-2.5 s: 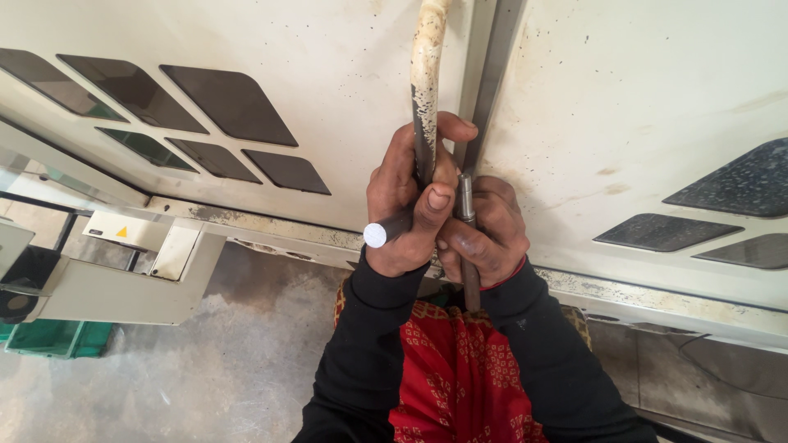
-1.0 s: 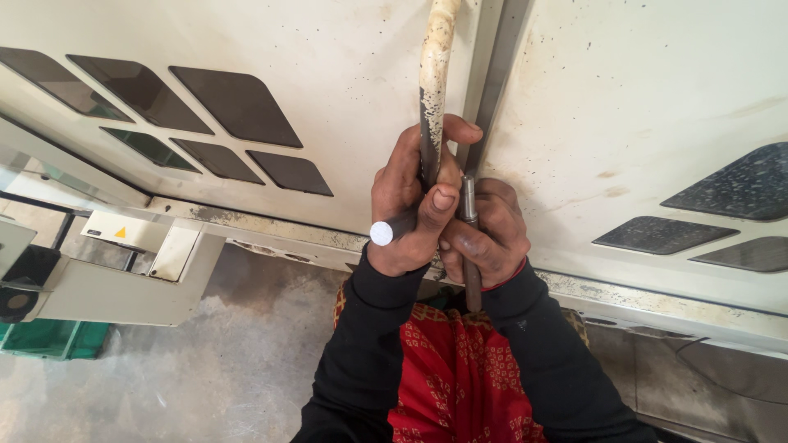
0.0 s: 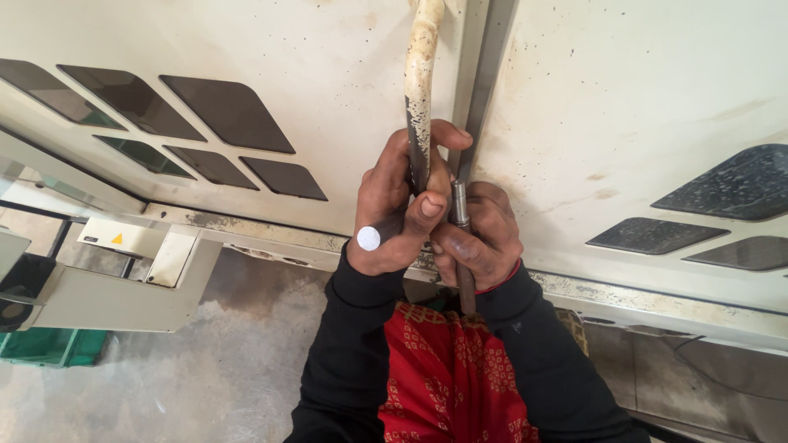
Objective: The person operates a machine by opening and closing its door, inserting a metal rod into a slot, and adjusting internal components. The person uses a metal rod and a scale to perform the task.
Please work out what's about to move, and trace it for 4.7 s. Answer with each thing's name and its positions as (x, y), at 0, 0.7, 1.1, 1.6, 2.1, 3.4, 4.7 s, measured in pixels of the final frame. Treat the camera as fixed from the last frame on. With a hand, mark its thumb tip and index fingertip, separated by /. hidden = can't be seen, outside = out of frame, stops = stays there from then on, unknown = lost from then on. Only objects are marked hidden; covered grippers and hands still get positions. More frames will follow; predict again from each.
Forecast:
left hand: (445, 197)/(451, 143) (436, 193)/(447, 151) (429, 187)/(439, 151) (439, 180)/(442, 147) stops

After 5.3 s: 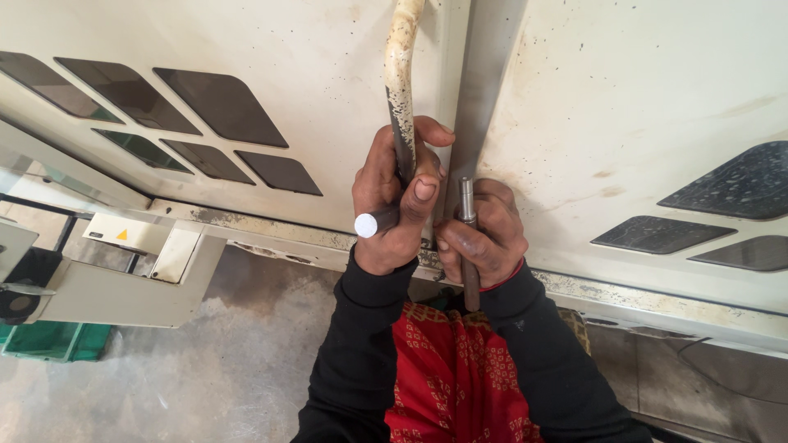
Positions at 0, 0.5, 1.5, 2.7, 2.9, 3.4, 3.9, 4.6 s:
cream sliding door with bar handle and windows: (252, 89) (252, 89) (258, 89) (335, 97) (336, 97) (333, 96) (327, 97) (318, 94)
cream sliding door with speckled windows: (661, 143) (661, 143) (661, 143) (738, 143) (738, 143) (737, 145) (735, 146) (754, 143)
dark metal rod with flat shiny end: (388, 218) (389, 218) (379, 216) (377, 201) (377, 201) (378, 201) (378, 201) (372, 182)
metal rod with machined tip: (469, 244) (469, 245) (466, 245) (511, 242) (512, 242) (512, 242) (511, 243) (525, 248)
left hand: (435, 176)/(438, 143) (437, 177)/(440, 144) (430, 177)/(433, 141) (409, 156)/(410, 126) (412, 155)/(410, 127) (412, 155)/(413, 126) (412, 155)/(413, 127) (404, 142)/(416, 129)
right hand: (430, 228)/(442, 227) (431, 232)/(443, 228) (429, 229)/(437, 230) (483, 219)/(483, 226) (483, 220)/(483, 226) (482, 220)/(482, 226) (481, 220)/(483, 226) (495, 229)/(493, 225)

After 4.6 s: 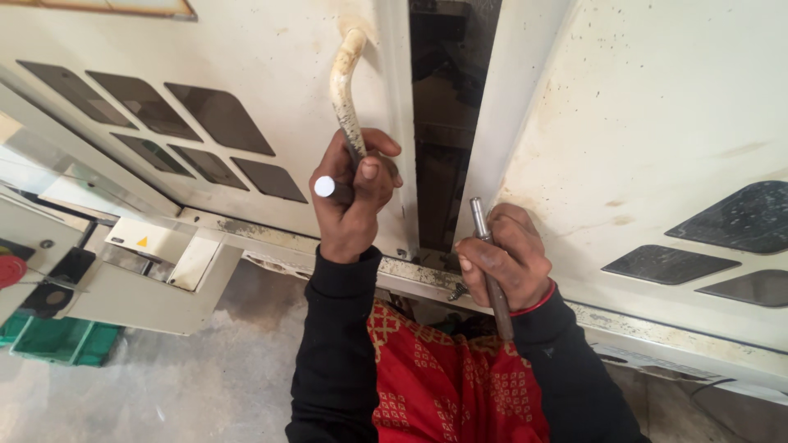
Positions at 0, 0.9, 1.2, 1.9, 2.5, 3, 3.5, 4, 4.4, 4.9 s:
cream sliding door with bar handle and windows: (244, 103) (465, 122) (512, 75) outside stops
cream sliding door with speckled windows: (671, 172) outside outside hidden hidden hidden hidden hidden hidden hidden
dark metal rod with flat shiny end: (343, 194) (318, 194) (313, 179) hidden hidden (480, 236) (518, 242) (532, 242) (528, 241) (514, 234)
metal rod with machined tip: (491, 268) outside outside (703, 328) (628, 309) (548, 74) (526, 25) (526, 18) (526, 13) (516, 15)
metal rod with machined tip: hidden (388, 52) (388, 52) (388, 52) (441, 152) (480, 227) (506, 230) (520, 228) (516, 226) (501, 219)
left hand: (372, 159)/(390, 148) (304, 147)/(320, 146) (301, 141)/(310, 139) (538, 108)/(545, 87) (527, 110)/(538, 93) (489, 247)/(490, 217) (518, 247)/(516, 217) (532, 247)/(524, 211) (529, 248)/(520, 212) (515, 237)/(506, 205)
right hand: (464, 247)/(462, 243) outside outside (668, 331)/(661, 301) (607, 301)/(603, 288) (569, 60)/(581, 50) (517, 11)/outside outside/(546, 3) (503, 23)/outside (513, 5)/outside

